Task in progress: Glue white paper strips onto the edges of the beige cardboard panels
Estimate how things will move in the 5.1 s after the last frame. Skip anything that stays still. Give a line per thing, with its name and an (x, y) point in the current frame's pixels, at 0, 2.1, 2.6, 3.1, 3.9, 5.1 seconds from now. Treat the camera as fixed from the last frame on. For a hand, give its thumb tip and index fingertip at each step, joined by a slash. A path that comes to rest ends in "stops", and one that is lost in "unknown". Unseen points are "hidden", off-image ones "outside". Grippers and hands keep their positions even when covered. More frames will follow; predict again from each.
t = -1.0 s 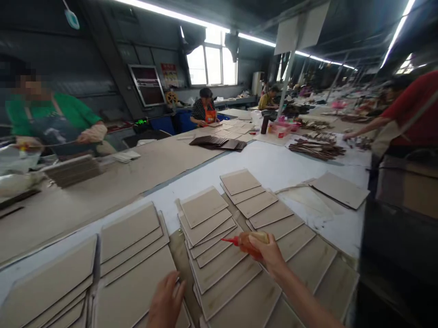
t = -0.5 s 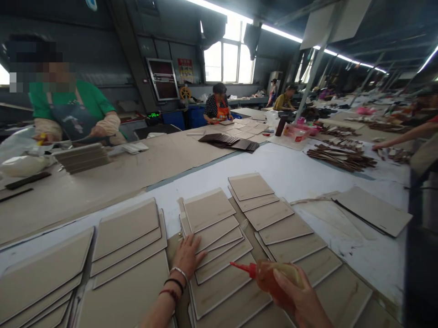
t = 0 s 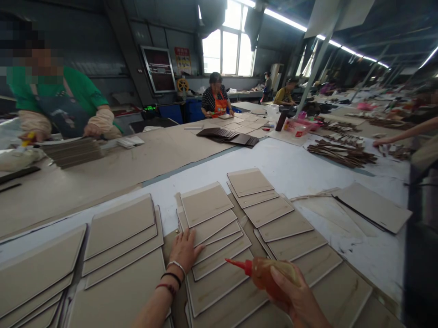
glue squeeze bottle with red nozzle: (271, 275) hidden (260, 233) (239, 242) (238, 232) hidden

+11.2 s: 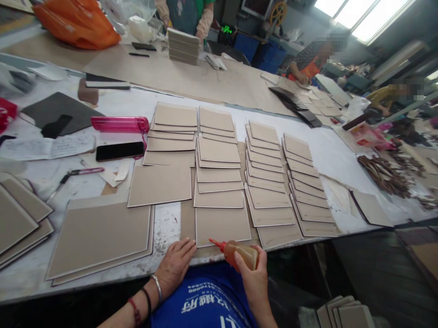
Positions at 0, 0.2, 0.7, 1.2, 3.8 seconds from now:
glue squeeze bottle with red nozzle: (245, 255) (249, 255) (274, 258) (256, 259) (229, 215)
left hand: (187, 257)/(197, 248) (186, 256)/(197, 248) (186, 256)/(198, 248) (185, 256)/(198, 248) (193, 221)/(198, 211)

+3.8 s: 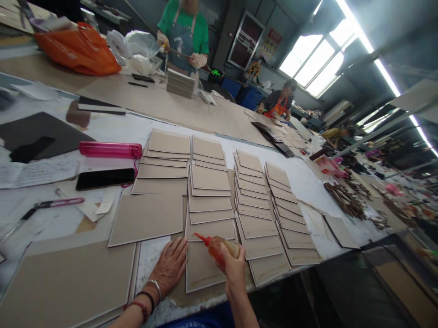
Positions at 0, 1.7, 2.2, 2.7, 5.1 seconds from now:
glue squeeze bottle with red nozzle: (223, 250) hidden (224, 225) (236, 225) (220, 211)

